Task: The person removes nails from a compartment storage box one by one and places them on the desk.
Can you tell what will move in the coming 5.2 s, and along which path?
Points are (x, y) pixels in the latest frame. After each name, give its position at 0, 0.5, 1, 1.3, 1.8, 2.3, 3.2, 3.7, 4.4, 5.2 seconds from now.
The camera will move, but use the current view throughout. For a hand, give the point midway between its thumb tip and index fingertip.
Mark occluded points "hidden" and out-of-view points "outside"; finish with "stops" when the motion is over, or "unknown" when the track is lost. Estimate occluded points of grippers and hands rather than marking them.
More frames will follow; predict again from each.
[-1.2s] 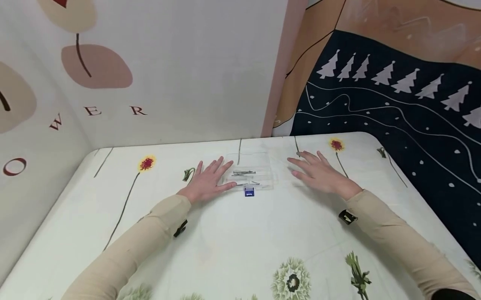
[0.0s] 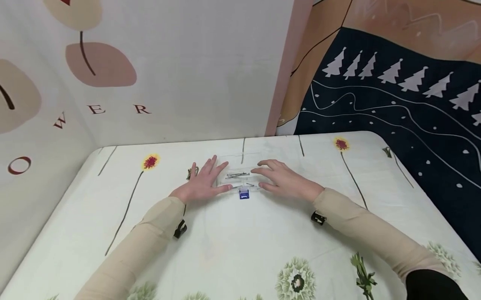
long metal nail: hidden hidden hidden (236, 173) (236, 173) (251, 172) (273, 168) (284, 164) (292, 165) (300, 159)
right hand: (249, 178) (240, 175) (236, 179) (237, 181) (238, 180) (249, 173) (276, 165) (286, 162) (293, 162) (302, 156)

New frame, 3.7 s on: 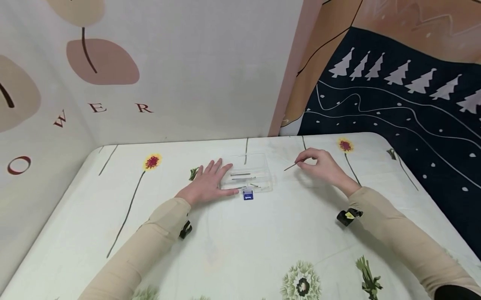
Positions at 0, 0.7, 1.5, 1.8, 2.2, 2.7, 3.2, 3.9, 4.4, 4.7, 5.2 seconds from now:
long metal nail: (291, 167) (299, 167) (306, 161) stops
right hand: (291, 163) (298, 163) (306, 157) (307, 156) (309, 152) (305, 147) (289, 151) (266, 161) (253, 165) (247, 168) (240, 176)

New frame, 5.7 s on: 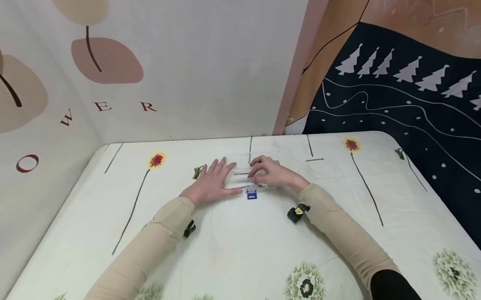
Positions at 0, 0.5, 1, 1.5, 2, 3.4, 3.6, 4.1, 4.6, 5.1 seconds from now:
long metal nail: (246, 178) (248, 177) (258, 175) (271, 171) (287, 169) (321, 157) (321, 158) hidden hidden hidden
right hand: (245, 180) (247, 177) (257, 174) (270, 169) (284, 166) (315, 158) (317, 156) (307, 158) (303, 158) (283, 161)

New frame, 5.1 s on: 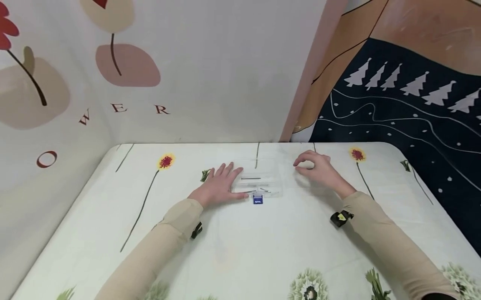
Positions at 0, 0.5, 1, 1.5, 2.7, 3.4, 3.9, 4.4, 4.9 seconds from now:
long metal nail: hidden hidden hidden hidden (253, 177) (259, 174) (264, 174) (273, 174) (285, 173)
right hand: (290, 167) (265, 175) (254, 177) (253, 180) (252, 184) (254, 176) (260, 176) (269, 176) (281, 174)

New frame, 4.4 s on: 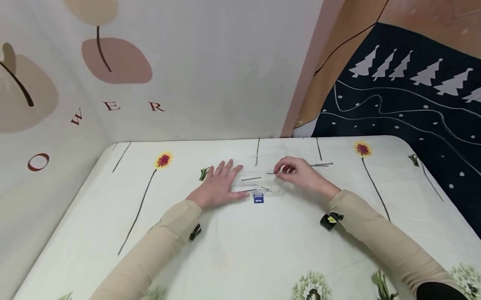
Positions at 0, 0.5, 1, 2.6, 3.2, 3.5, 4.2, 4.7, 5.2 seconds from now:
long metal nail: (274, 173) (286, 172) (299, 171) (323, 167) hidden hidden (324, 167) stops
right hand: (270, 174) (282, 172) (296, 171) (322, 164) (312, 165) (299, 170) (275, 175) (260, 174) (248, 179)

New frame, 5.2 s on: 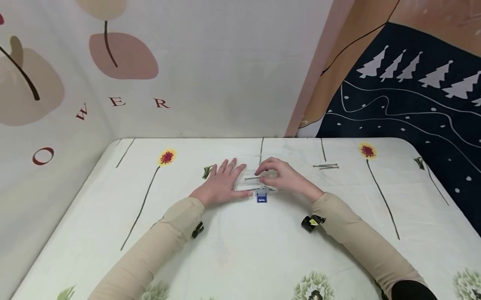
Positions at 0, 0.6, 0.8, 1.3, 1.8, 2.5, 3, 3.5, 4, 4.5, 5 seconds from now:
long metal nail: (254, 178) (255, 178) (256, 180) (258, 181) (257, 179) (268, 171) (280, 172) (293, 173) (314, 172) (325, 171) (329, 172)
right hand: (251, 178) (245, 183) (246, 183) (247, 183) (249, 180) (259, 173) (272, 173) (285, 175) (306, 173) (317, 172) (321, 172)

